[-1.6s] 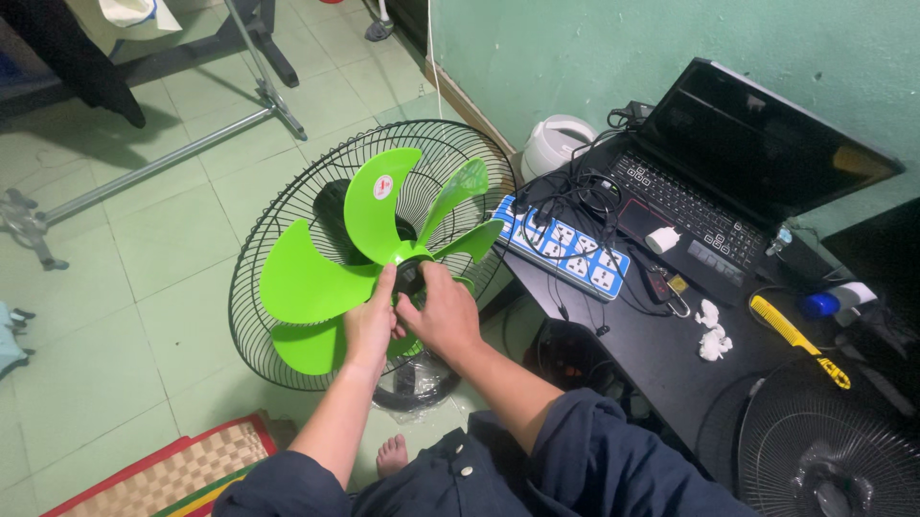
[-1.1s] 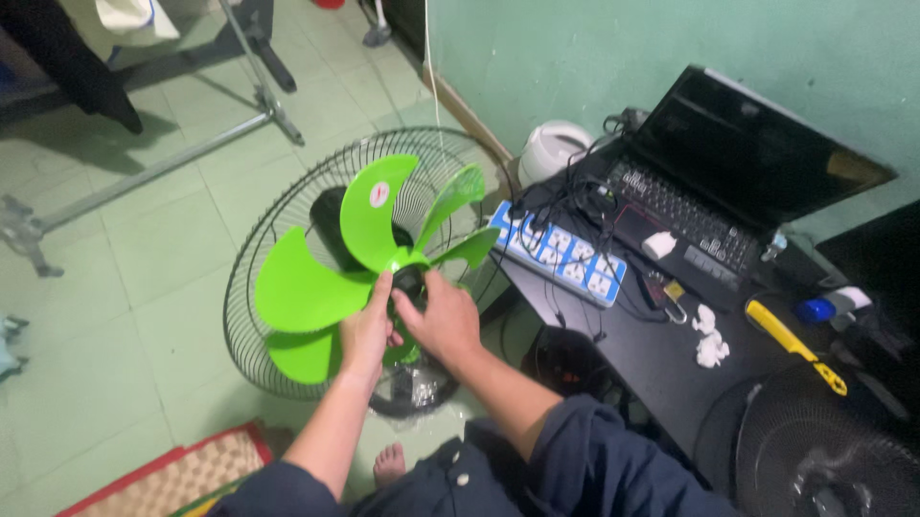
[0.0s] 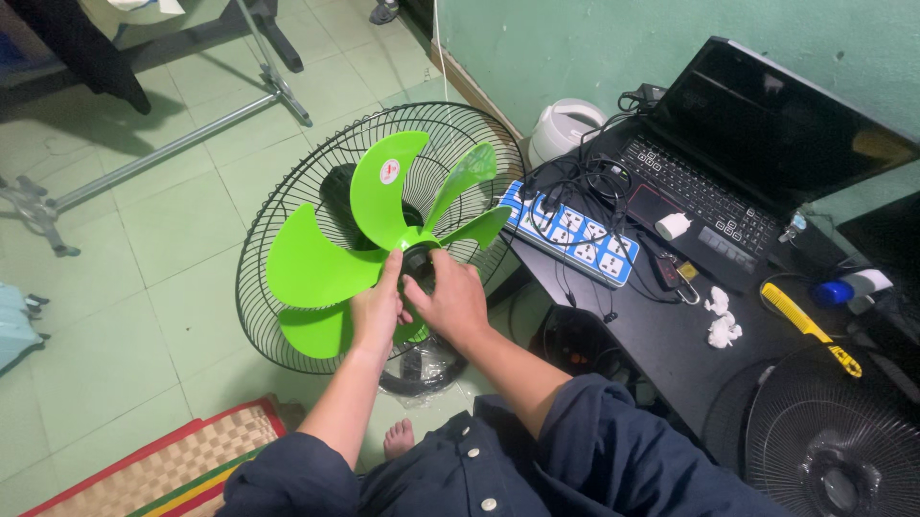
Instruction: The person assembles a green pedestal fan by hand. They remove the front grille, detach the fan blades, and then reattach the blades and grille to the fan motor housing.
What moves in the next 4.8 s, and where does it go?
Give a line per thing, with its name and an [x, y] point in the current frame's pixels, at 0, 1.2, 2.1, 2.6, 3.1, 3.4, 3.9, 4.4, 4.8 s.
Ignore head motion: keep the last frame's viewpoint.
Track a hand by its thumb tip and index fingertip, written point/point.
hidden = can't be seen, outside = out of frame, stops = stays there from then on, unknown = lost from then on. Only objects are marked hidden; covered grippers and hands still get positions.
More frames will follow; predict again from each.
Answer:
left hand: [394, 255]/[398, 284] [388, 261]/[393, 296] [386, 263]/[391, 300] [387, 259]/[397, 292] [375, 261]/[390, 290] [375, 261]/[397, 280] [381, 260]/[401, 281] [389, 256]/[404, 275] [390, 258]/[407, 284]
right hand: [405, 283]/[427, 261] [409, 271]/[432, 284] [403, 280]/[432, 276] [408, 266]/[428, 278] [398, 273]/[423, 265] [401, 261]/[427, 271] [408, 253]/[428, 263] [409, 251]/[436, 262] [409, 265]/[438, 255]

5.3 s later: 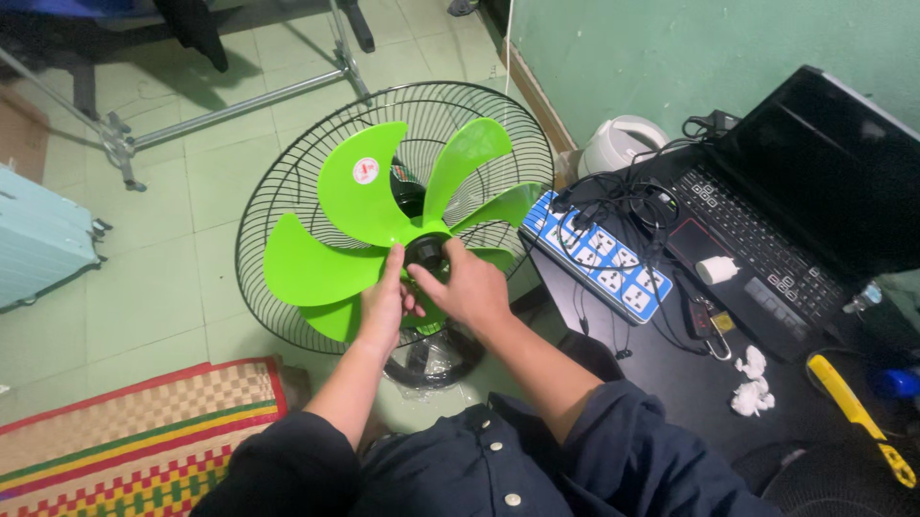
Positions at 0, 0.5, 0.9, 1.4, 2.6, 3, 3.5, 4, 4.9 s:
right hand: [414, 269]/[447, 259] [415, 262]/[447, 264] [423, 248]/[445, 268] [419, 253]/[444, 273] [415, 262]/[443, 274] [414, 269]/[436, 243] [417, 256]/[440, 248] [424, 248]/[446, 252] [414, 270]/[441, 242]

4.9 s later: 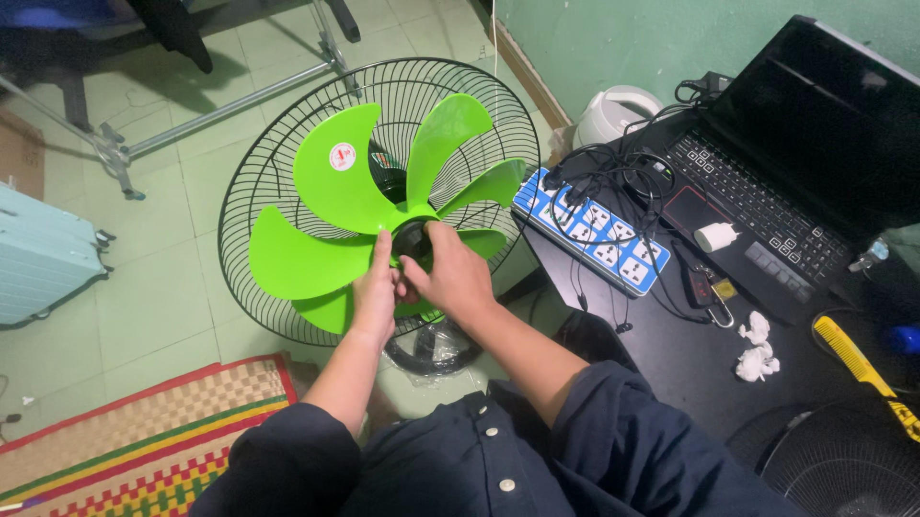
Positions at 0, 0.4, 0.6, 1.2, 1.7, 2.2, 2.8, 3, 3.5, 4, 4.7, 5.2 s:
black blade cap nut: [414, 238] [414, 238] [414, 240] [415, 239] [414, 239] [416, 252] [439, 262] [500, 281] [732, 386] outside outside outside
green fan blades: [405, 228] [406, 230] [407, 229] [408, 230] [405, 230] [392, 247] stops
left hand: [383, 236]/[394, 271] [384, 235]/[398, 277] [383, 239]/[395, 264] [384, 238]/[399, 269] [381, 235]/[403, 266] [383, 277]/[363, 271] [437, 273]/[441, 255] [507, 283]/[507, 269] [750, 391]/[753, 387] outside outside/[882, 510] [586, 261]/[594, 247]
right hand: [402, 259]/[428, 229] [411, 241]/[438, 252] [399, 261]/[429, 235] [405, 252]/[430, 234] [415, 239]/[433, 261] [415, 261]/[436, 267] [457, 291]/[462, 254] [527, 282]/[521, 271] [772, 404]/[770, 395] outside outside [612, 269]/[602, 258]

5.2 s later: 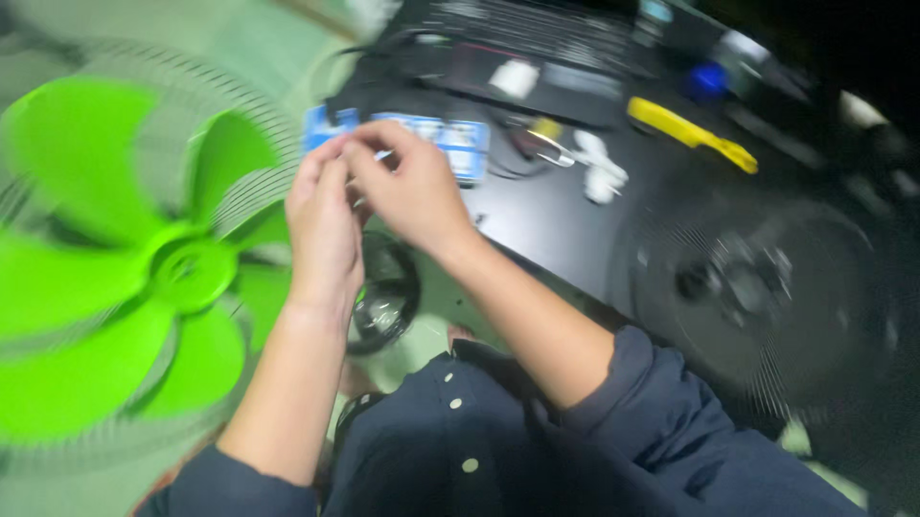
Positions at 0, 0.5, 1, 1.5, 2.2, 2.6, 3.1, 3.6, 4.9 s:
green fan blades: [187, 267] [187, 267] [188, 267] [193, 256] [183, 256] [192, 244] [183, 250] [170, 260] [185, 257]
pedestal fan body with rear grille: [129, 237] [129, 237] [129, 237] [97, 250] [24, 279] stops
left hand: [343, 156]/[351, 137] [184, 297]/[186, 287] [189, 294]/[170, 286] [192, 278]/[168, 265] [176, 280]/[145, 267] [181, 269]/[149, 244] [190, 283]/[129, 261] [190, 281]/[139, 271] [198, 266]/[147, 268]
right hand: [354, 151]/[350, 144] [186, 290]/[201, 250] [210, 280]/[220, 243] [226, 255]/[243, 213] [228, 247]/[259, 220] [242, 242]/[264, 224] [228, 248]/[270, 219] [215, 256]/[208, 207] [219, 264]/[237, 219]

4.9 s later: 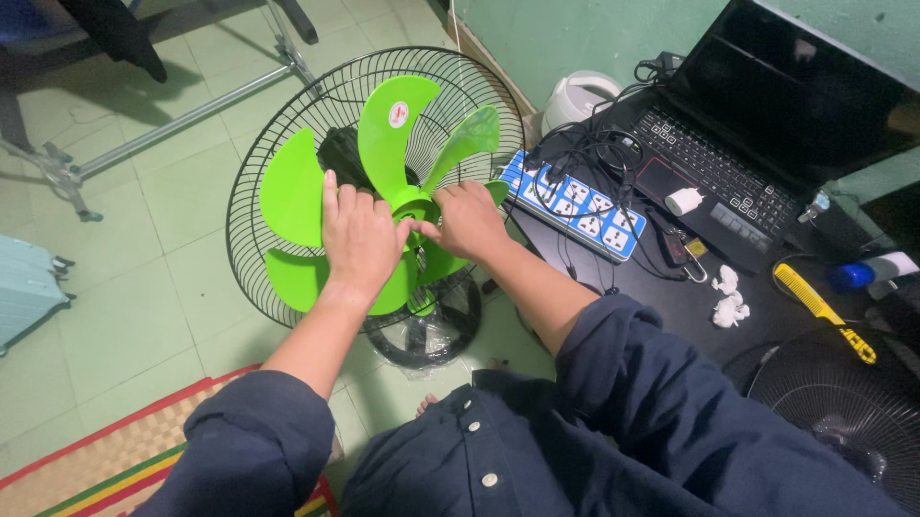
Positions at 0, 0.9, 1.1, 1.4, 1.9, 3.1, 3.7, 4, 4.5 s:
left hand: [411, 225]/[378, 209] [410, 226]/[380, 212] [410, 225]/[382, 213] [408, 232]/[386, 212] [403, 268]/[398, 264] [257, 312]/[257, 304] [301, 301]/[279, 296] [315, 281]/[309, 271] [329, 275]/[330, 268]
right hand: [413, 231]/[440, 204] [414, 229]/[438, 198] [415, 230]/[442, 202] [415, 231]/[443, 205] [413, 229]/[445, 202] [413, 230]/[447, 213] [410, 232]/[448, 224] stops

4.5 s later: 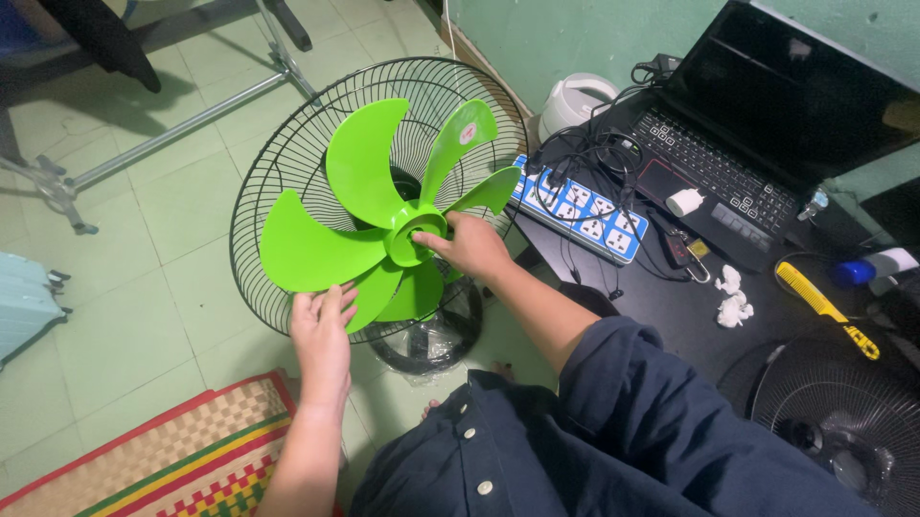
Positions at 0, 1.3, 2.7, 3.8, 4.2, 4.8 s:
left hand: [334, 287]/[335, 280] [328, 282]/[334, 280] [332, 279]/[336, 278] [412, 228]/[399, 205] [424, 217]/[424, 201] [400, 241]/[414, 200]
right hand: [415, 240]/[447, 235] [415, 241]/[443, 237] [416, 242]/[440, 235] [431, 257]/[449, 230] [432, 258]/[450, 230] [454, 250]/[487, 210]

